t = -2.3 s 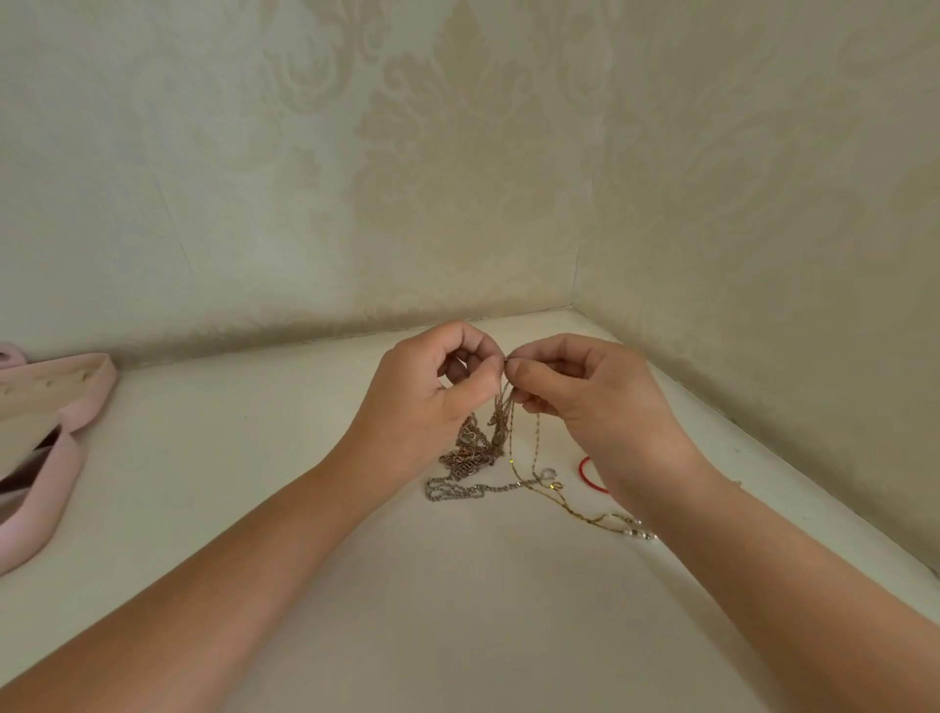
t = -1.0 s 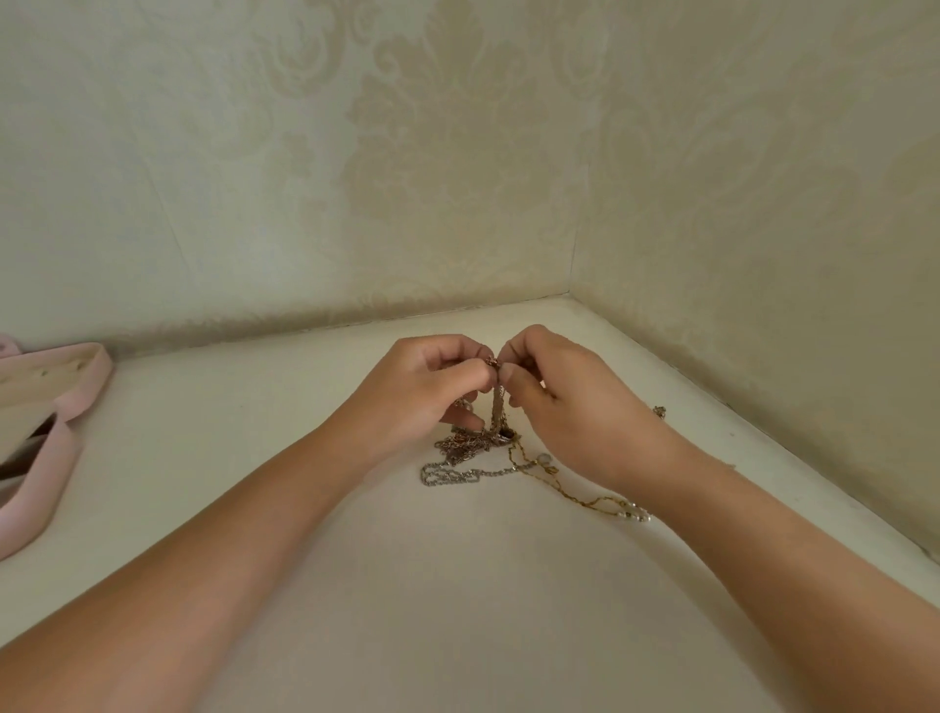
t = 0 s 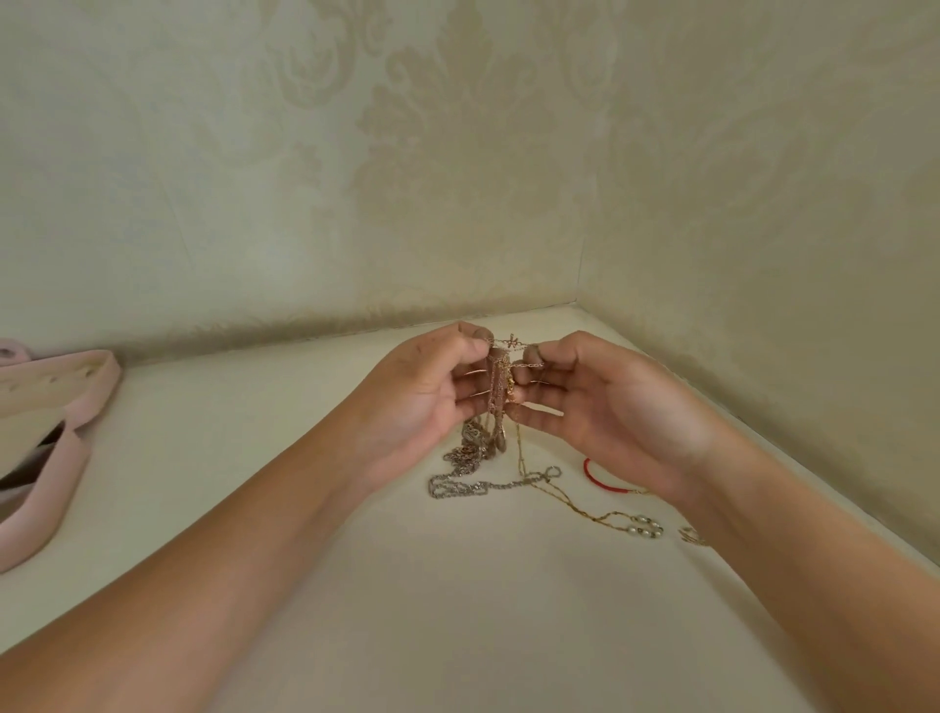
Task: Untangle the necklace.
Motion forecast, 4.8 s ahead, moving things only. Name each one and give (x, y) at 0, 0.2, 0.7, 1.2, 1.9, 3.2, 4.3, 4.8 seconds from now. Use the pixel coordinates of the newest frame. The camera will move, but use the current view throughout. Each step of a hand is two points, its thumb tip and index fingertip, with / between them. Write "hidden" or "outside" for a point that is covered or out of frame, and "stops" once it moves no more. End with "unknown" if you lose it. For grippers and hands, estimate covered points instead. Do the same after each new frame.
tangled silver chain necklaces: (479, 432) (475, 433) (460, 440) (458, 444) (459, 450) (461, 464) (455, 467) (491, 460)
gold necklace with pearls: (555, 491) (553, 490) (556, 473) (536, 480) (533, 476) (536, 462) (545, 392) (561, 397)
left hand: (500, 355)/(495, 349) (493, 341)/(496, 345) (484, 336)/(475, 357) (486, 334)/(478, 354) (493, 343)/(493, 365) (505, 356)/(490, 380) (507, 371)/(480, 390) (537, 406)/(506, 428)
right hand: (532, 355)/(529, 361) (523, 345)/(530, 360) (521, 361)/(526, 380) (501, 363)/(501, 357) (502, 374)/(502, 378) (566, 362)/(560, 333) (585, 279)/(604, 344) (634, 256)/(628, 332)

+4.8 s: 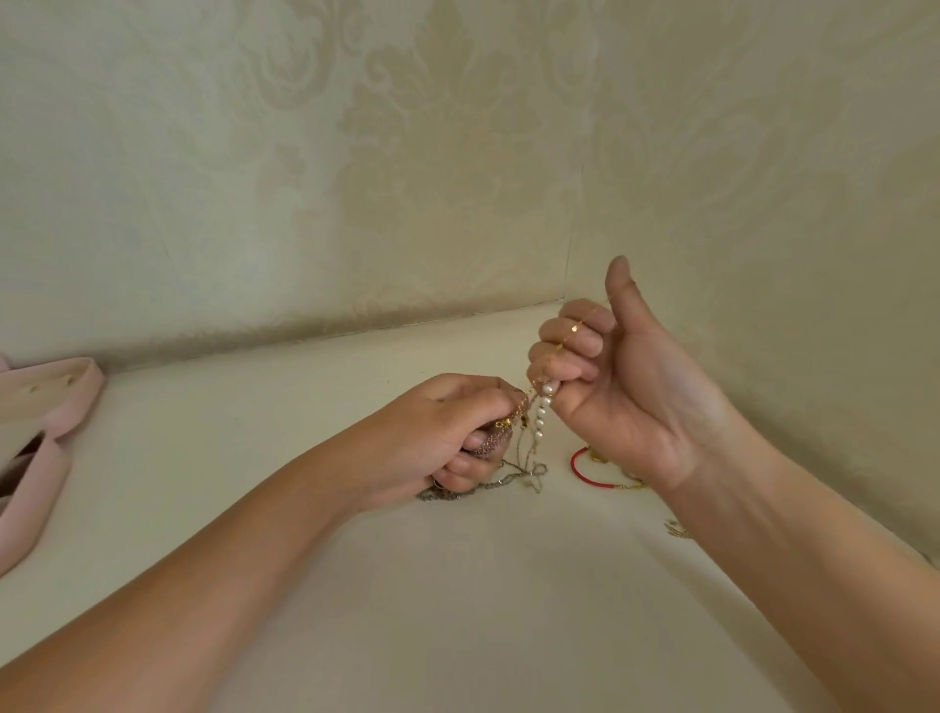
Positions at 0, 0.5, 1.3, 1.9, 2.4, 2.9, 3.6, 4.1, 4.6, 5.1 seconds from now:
tangled silver chain necklaces: (477, 459) (456, 484) (442, 457) (442, 459) (444, 466) (446, 477) (440, 478) (418, 450) (383, 432) (396, 436)
gold necklace with pearls: (545, 394) (556, 366) (536, 359) (521, 381) (504, 395) (496, 411) (529, 348) (549, 345) (490, 329) (500, 368)
left hand: (523, 404)/(491, 426) (510, 391)/(533, 393) (495, 354)/(502, 365) (503, 366)/(502, 373) (489, 363)/(491, 380) (486, 375)/(468, 404) (495, 376)/(466, 403) (402, 324)/(389, 362) (351, 298)/(349, 336) (375, 259)/(378, 304)
right hand: (615, 253)/(608, 328) (603, 223)/(674, 321) (538, 323)/(584, 395) (520, 355)/(524, 359) (504, 375)/(521, 381) (491, 369)/(483, 365) (568, 277)/(566, 281) (665, 256)/(664, 251) (617, 313)/(589, 267) (587, 382)/(582, 398)

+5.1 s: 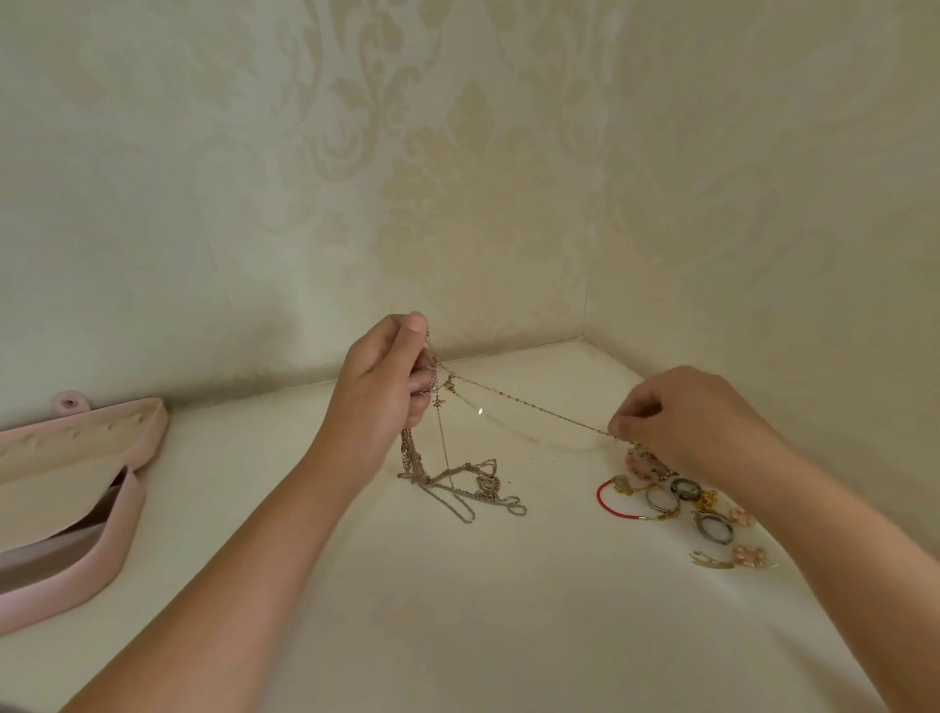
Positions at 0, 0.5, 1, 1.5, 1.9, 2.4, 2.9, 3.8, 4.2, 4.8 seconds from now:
tangled silver chain necklaces: (436, 470) (460, 478) (462, 481) (459, 485) (460, 491) (461, 493) (462, 494) (463, 495) (472, 497) (472, 494)
gold necklace with pearls: (529, 407) (501, 472) (529, 477) (519, 445) (525, 441) (531, 448) (540, 446) (540, 472) (547, 474) (549, 470)
left hand: (418, 312)/(421, 352) (467, 330)/(473, 367) (468, 332)/(467, 371) (477, 355)/(473, 389) (487, 415)/(534, 418) (514, 439)/(519, 437) (506, 430)/(519, 447) (516, 422)/(514, 448) (522, 420)/(517, 446) (516, 410)/(522, 439)
right hand: (609, 419)/(605, 434) (479, 445)/(481, 428) (516, 419)/(505, 420) (575, 356)/(555, 381) (588, 346)/(567, 369) (610, 340)/(588, 357) (630, 364)/(603, 381) (509, 432)/(526, 428) (527, 428)/(530, 435) (536, 416)/(527, 421)

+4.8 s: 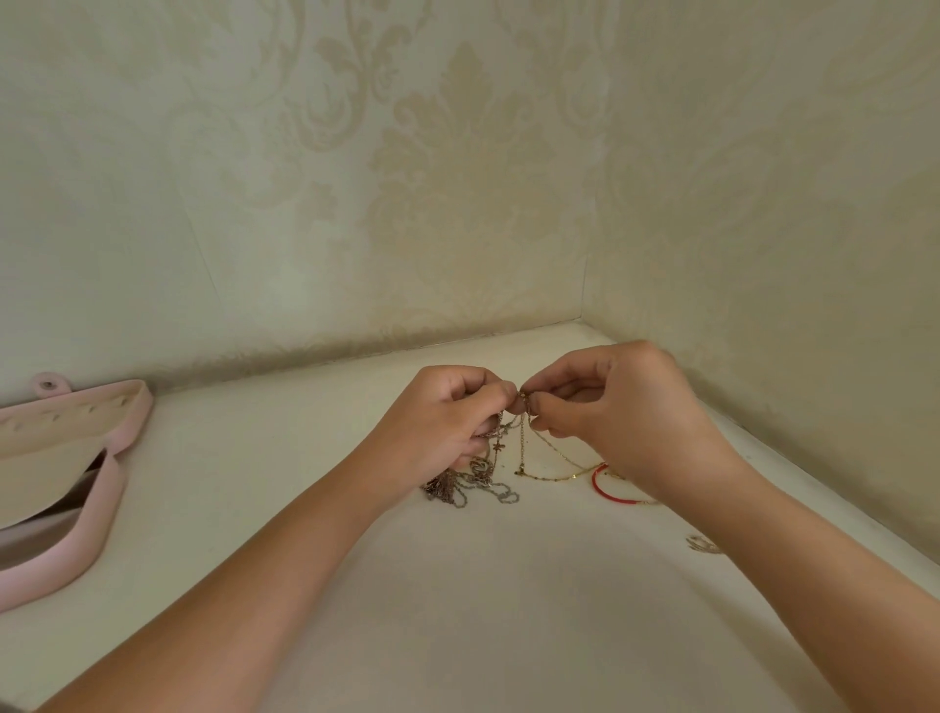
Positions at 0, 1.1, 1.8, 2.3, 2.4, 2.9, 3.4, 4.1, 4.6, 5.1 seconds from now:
tangled silver chain necklaces: (464, 478) (463, 478) (470, 484) (473, 486) (467, 492) (460, 496) (462, 484) (449, 471) (448, 468) (434, 465)
gold necklace with pearls: (543, 453) (545, 455) (545, 466) (549, 465) (548, 464) (534, 429) (544, 397) (542, 365) (553, 361) (534, 384)
left hand: (510, 392)/(516, 421) (506, 389)/(511, 419) (515, 410)/(523, 437) (508, 408)/(508, 432) (504, 409)/(504, 425) (515, 392)/(499, 421) (513, 378)/(479, 409) (465, 360)/(452, 397) (437, 363)/(451, 380) (451, 365)/(416, 402)
right hand: (530, 397)/(521, 402) (527, 394)/(520, 402) (539, 412)/(531, 424) (542, 411)/(548, 422) (541, 409)/(548, 417) (558, 342)/(555, 356) (601, 312)/(603, 318) (659, 285)/(660, 286) (623, 325)/(640, 347) (611, 270)/(555, 276)

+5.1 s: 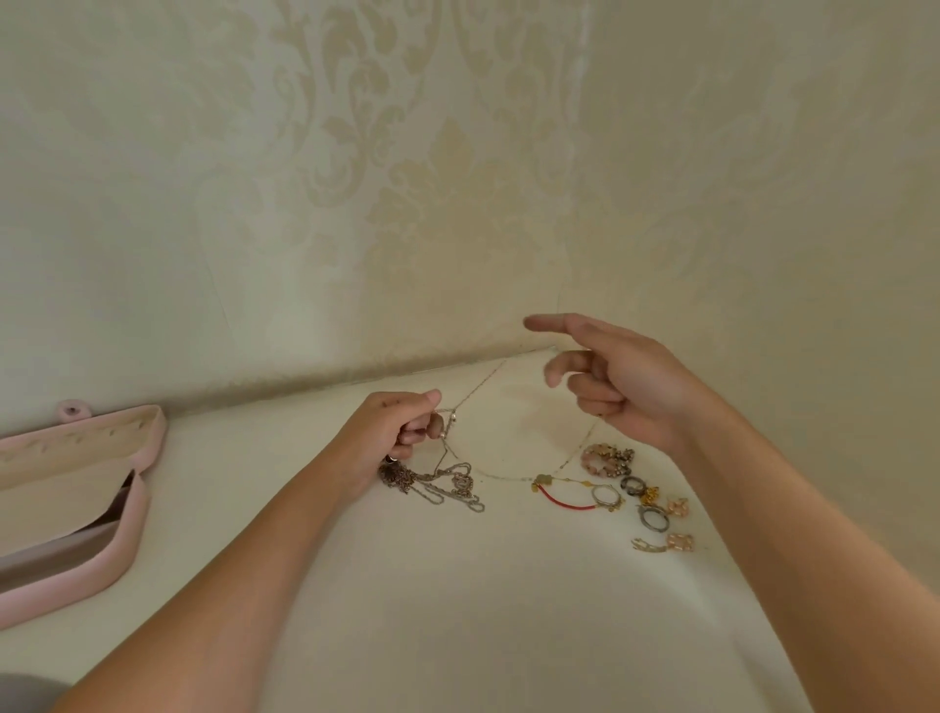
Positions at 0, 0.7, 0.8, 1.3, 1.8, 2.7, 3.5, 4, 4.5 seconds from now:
tangled silver chain necklaces: (423, 481) (423, 471) (424, 470) (429, 454) (450, 462) (450, 468) (445, 467) (436, 461) (444, 445)
gold necklace with pearls: (507, 412) (496, 336) (493, 340) (494, 339) (509, 352) (501, 438) (545, 376) (552, 379) (555, 362)
left hand: (438, 394)/(408, 427) (416, 381)/(419, 395) (404, 380)/(414, 394) (401, 365)/(418, 378) (454, 419)/(465, 420) (483, 432)/(497, 406) (480, 416)/(489, 456) (498, 437)/(462, 439) (493, 450)/(471, 391)
right hand: (569, 320)/(524, 323) (551, 275)/(522, 258) (540, 281)/(511, 261) (552, 298)/(545, 284) (541, 280)/(521, 258) (475, 395)/(455, 377) (605, 312)/(593, 269) (622, 314)/(614, 268) (636, 304)/(630, 255)

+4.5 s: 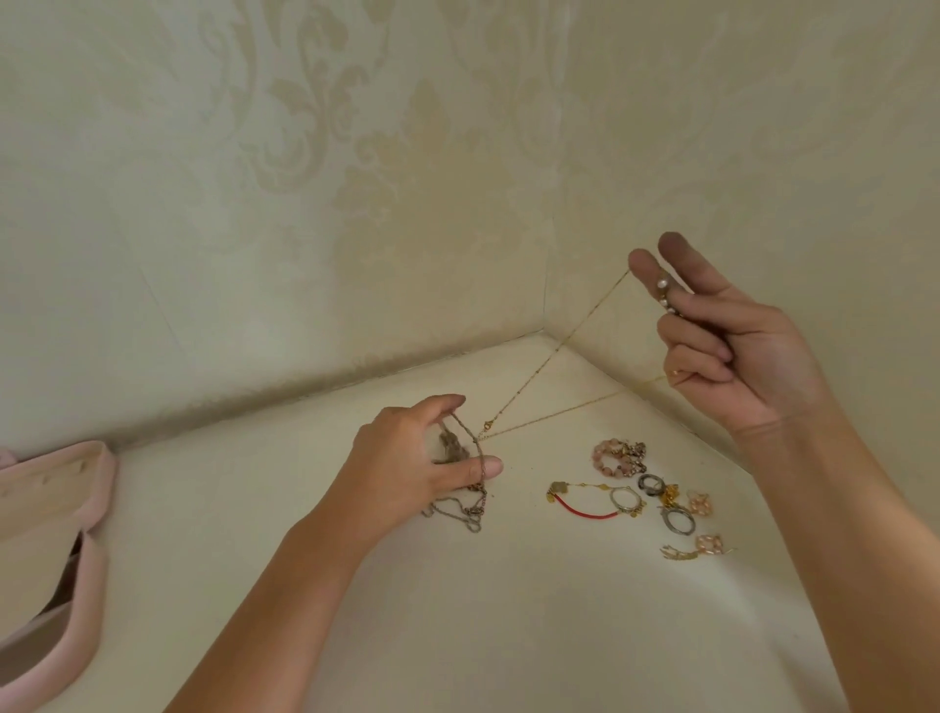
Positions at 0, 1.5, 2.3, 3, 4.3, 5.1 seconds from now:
tangled silver chain necklaces: (461, 478) (268, 463) (271, 467) (259, 461) (259, 460) (360, 488)
gold necklace with pearls: (573, 368) (600, 575) (643, 455) (375, 327) (522, 368) (522, 368)
left hand: (509, 467)/(472, 397) (433, 482)/(439, 450) (444, 422)/(457, 440) (456, 518)/(460, 526) (458, 435)/(452, 463) (408, 435)/(400, 458)
right hand: (667, 302)/(663, 247) (661, 701)/(603, 446) (646, 602)/(596, 379) (437, 367)/(411, 275) (502, 403)/(483, 411) (566, 359)/(554, 351)

